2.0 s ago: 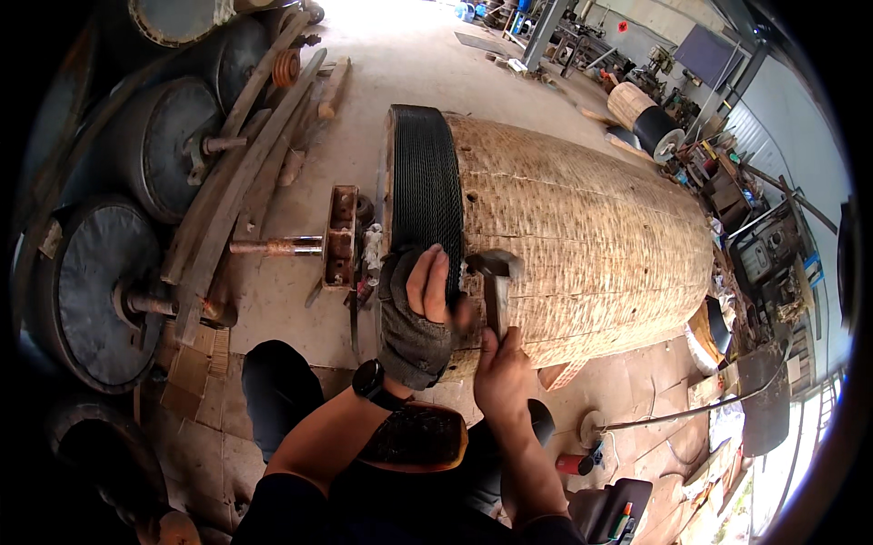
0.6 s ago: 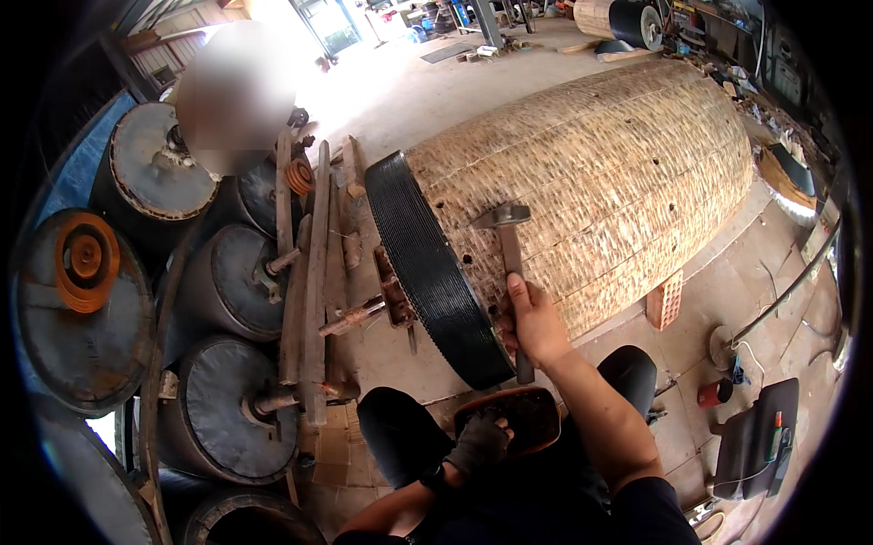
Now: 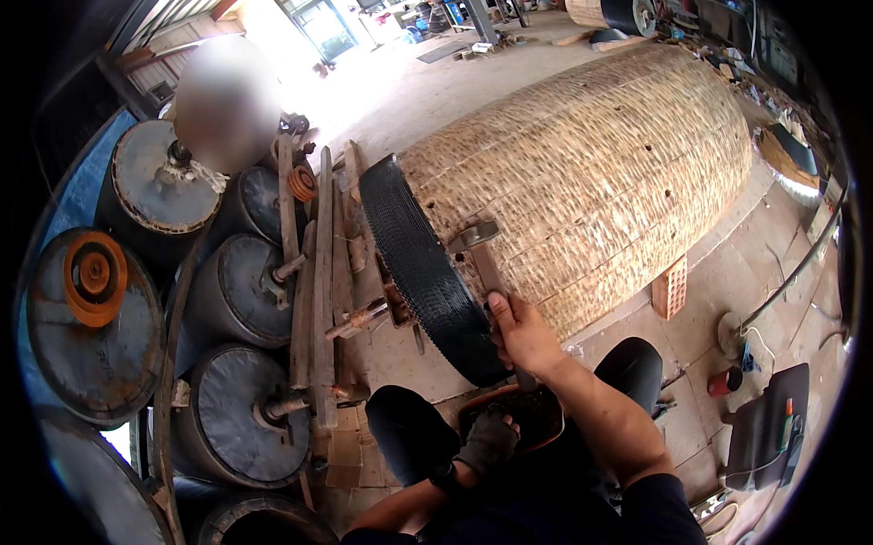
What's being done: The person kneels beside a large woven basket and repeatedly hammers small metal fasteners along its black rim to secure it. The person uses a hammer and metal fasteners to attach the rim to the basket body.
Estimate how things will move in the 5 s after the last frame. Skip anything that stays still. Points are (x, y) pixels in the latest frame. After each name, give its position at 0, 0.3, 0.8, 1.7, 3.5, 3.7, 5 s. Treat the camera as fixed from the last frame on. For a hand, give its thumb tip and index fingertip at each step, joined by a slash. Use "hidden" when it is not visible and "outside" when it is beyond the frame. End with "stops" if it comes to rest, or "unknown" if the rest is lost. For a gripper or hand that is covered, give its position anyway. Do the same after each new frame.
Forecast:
metal hammer: (487, 267) (489, 269) (545, 293) (534, 326) (530, 314) (598, 321) (552, 328)
left hand: (513, 434)/(509, 430) (515, 430)/(510, 425) (503, 393)/(504, 383) (483, 318)/(461, 276) (538, 415)/(532, 419) stops
right hand: (500, 290)/(500, 317) (503, 298)/(505, 323) (539, 345)/(547, 336) (542, 370)/(553, 359) (547, 357)/(555, 362) (572, 351)/(569, 362) (554, 365)/(562, 363)

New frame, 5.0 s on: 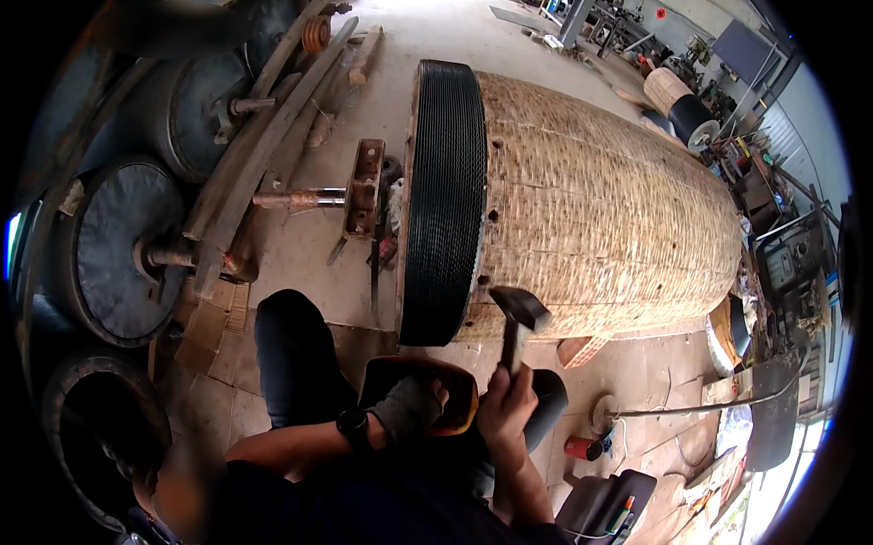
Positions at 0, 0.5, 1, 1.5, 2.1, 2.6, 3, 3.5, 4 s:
metal hammer: (516, 332) (560, 289) (533, 271) (524, 262) (518, 298) (503, 348) (495, 347) (495, 346) (512, 347)
large woven-textured drum with black rim: (567, 211) (567, 211) (567, 211) (567, 211) (570, 226) (567, 237) stops
left hand: (439, 402)/(435, 396) (439, 399)/(435, 395) (441, 399)/(445, 386) (457, 247)/(469, 225) (452, 200)/(472, 184) (453, 312)/(469, 302) (445, 321)/(469, 287) (470, 312)/(481, 277) (463, 345)/(477, 311)
right hand: (500, 368)/(506, 369) (548, 318)/(521, 341) (521, 305)/(496, 324) (514, 312)/(518, 320) (499, 332)/(516, 332) (486, 384)/(501, 383) (483, 384)/(497, 378) (487, 382)/(497, 378) (500, 383)/(507, 379)

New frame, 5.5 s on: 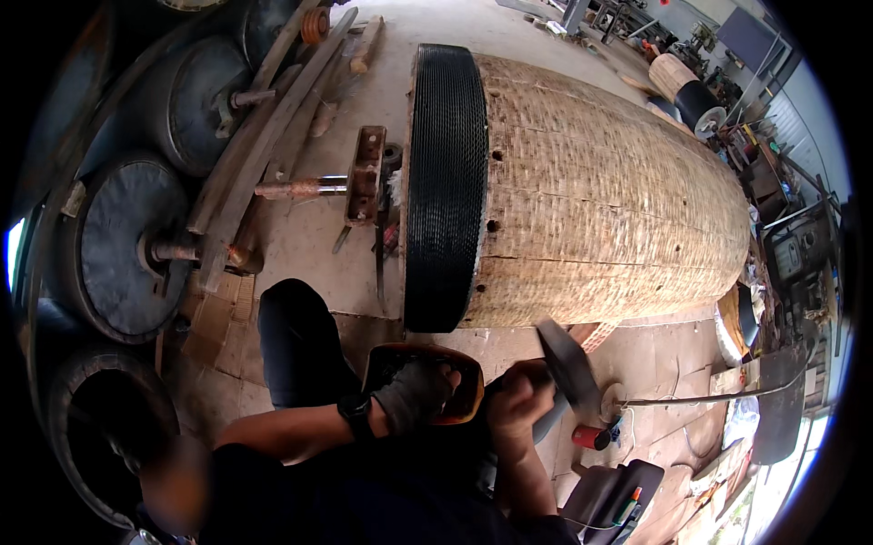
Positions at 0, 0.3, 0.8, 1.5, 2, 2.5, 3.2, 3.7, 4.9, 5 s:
metal hammer: (555, 371) (532, 363) (510, 319) (513, 345) (503, 347) (496, 342) (496, 329) (532, 367) (535, 385) (540, 396)
large woven-textured drum with black rim: (573, 196) (573, 196) (573, 196) (576, 241) (572, 228) stops
left hand: (445, 394)/(446, 382) (451, 305)/(456, 294) (468, 206)/(493, 188) (465, 202)/(489, 183) (455, 319)/(485, 290) (463, 309)/(483, 267) (442, 402)/(437, 399) (444, 411)/(446, 402) (469, 248)/(483, 238) (468, 247)/(484, 237)
right hand: (510, 363)/(518, 359) (508, 372)/(521, 357) (499, 353)/(509, 348) (501, 378)/(506, 385) (493, 382)/(500, 384) (491, 378)/(500, 377) (491, 365)/(497, 364) (507, 386)/(507, 379) (510, 397)/(509, 396) (506, 388)/(509, 387)

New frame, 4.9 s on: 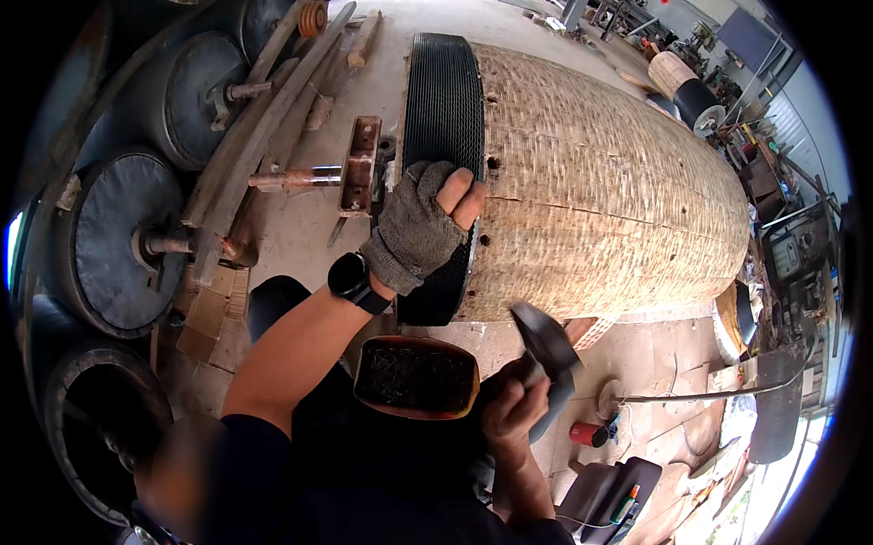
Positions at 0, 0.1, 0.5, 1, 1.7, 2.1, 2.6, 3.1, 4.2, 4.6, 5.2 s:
metal hammer: (537, 357) (543, 369) (507, 320) (508, 324) (503, 321) (498, 340) (502, 320) (500, 310) (548, 330) (512, 309) (556, 341)
large woven-textured drum with black rim: (570, 188) (570, 188) (570, 188) (570, 188) (571, 228) (567, 240) stops
left hand: (464, 202)/(479, 187) (463, 201)/(480, 186) (463, 193)/(477, 179) (463, 187)/(480, 172) (450, 149)/(475, 134) (466, 272)/(476, 260) (461, 287)/(485, 248) (470, 279)/(489, 241) (452, 410)/(446, 403) (450, 422)/(449, 412) (460, 271)/(478, 257)
right hand: (510, 370)/(509, 370) (506, 361)/(509, 361) (500, 346)/(504, 354) (493, 358)/(500, 356) (490, 359)/(505, 357) (486, 375)/(499, 373) (491, 360)/(502, 356) (494, 353)/(507, 347) (518, 357)/(509, 364) (502, 351)/(506, 359) (515, 357)/(518, 359)

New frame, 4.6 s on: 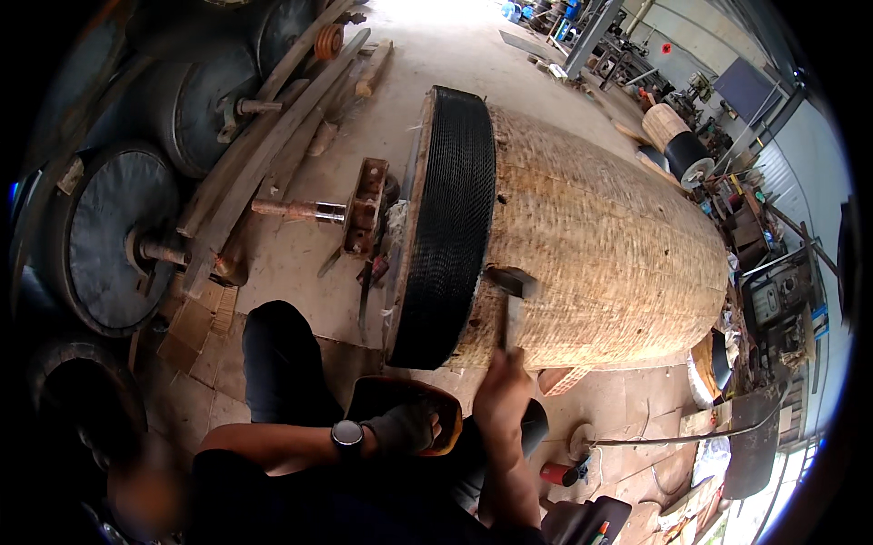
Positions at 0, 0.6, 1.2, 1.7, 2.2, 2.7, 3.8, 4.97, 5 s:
metal hammer: (510, 308) (554, 341) (492, 348) (487, 361) (480, 346) (505, 357) (491, 341) (516, 369) (494, 345)
large woven-textured drum with black rim: (559, 240) (559, 240) (562, 267) stops
left hand: (433, 433)/(432, 423) (466, 253)/(487, 237) (452, 193)/(476, 178) (455, 320)/(479, 285) (471, 313)/(488, 273) (446, 400)/(459, 374) (437, 437)/(432, 428) (472, 251)/(493, 241) (472, 250)/(492, 240)
right hand: (498, 350)/(500, 361) (513, 356)/(515, 360) (481, 380)/(492, 381) (475, 398)/(487, 390) (474, 388)/(485, 384) (486, 392)/(487, 392) (482, 378)/(483, 386) stops

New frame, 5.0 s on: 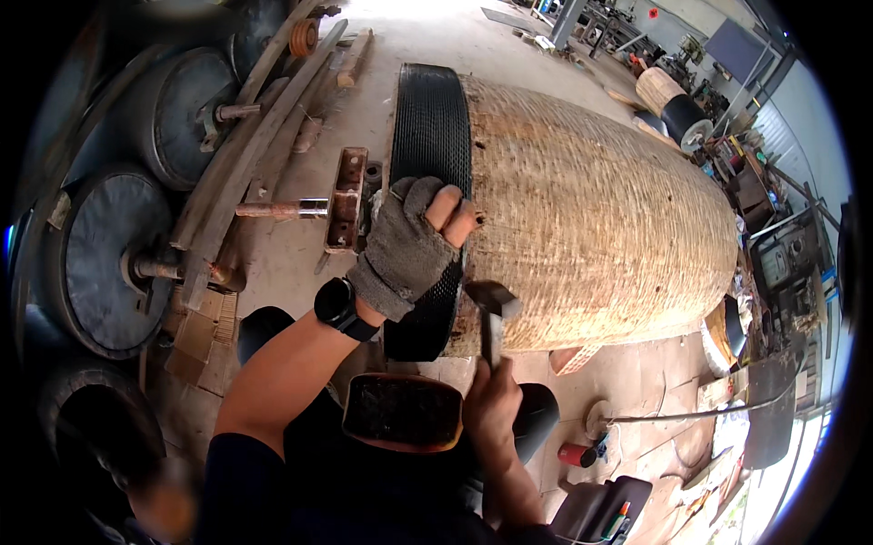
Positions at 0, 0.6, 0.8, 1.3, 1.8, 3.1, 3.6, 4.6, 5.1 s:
metal hammer: (491, 323) (486, 354) (490, 360) (473, 351) (478, 341) (493, 346) (490, 362) (495, 366) (487, 337)
large woven-textured drum with black rim: (558, 219) (565, 251) (560, 240) stops
left hand: (452, 222)/(470, 208) (445, 198)/(463, 184) (444, 318)/(461, 303) (448, 322)/(468, 287) (463, 321)/(464, 284) (425, 418)/(416, 422) (427, 322)/(439, 305) (450, 225)/(472, 207) (443, 224)/(465, 203)
right hand: (486, 360)/(490, 368) (478, 388)/(492, 387) (477, 397)/(490, 395) (470, 393)/(483, 387) (472, 383)/(483, 381) (488, 384)/(490, 392) (480, 397)/(486, 396) (488, 394)/(491, 393) (482, 371)/(488, 372)

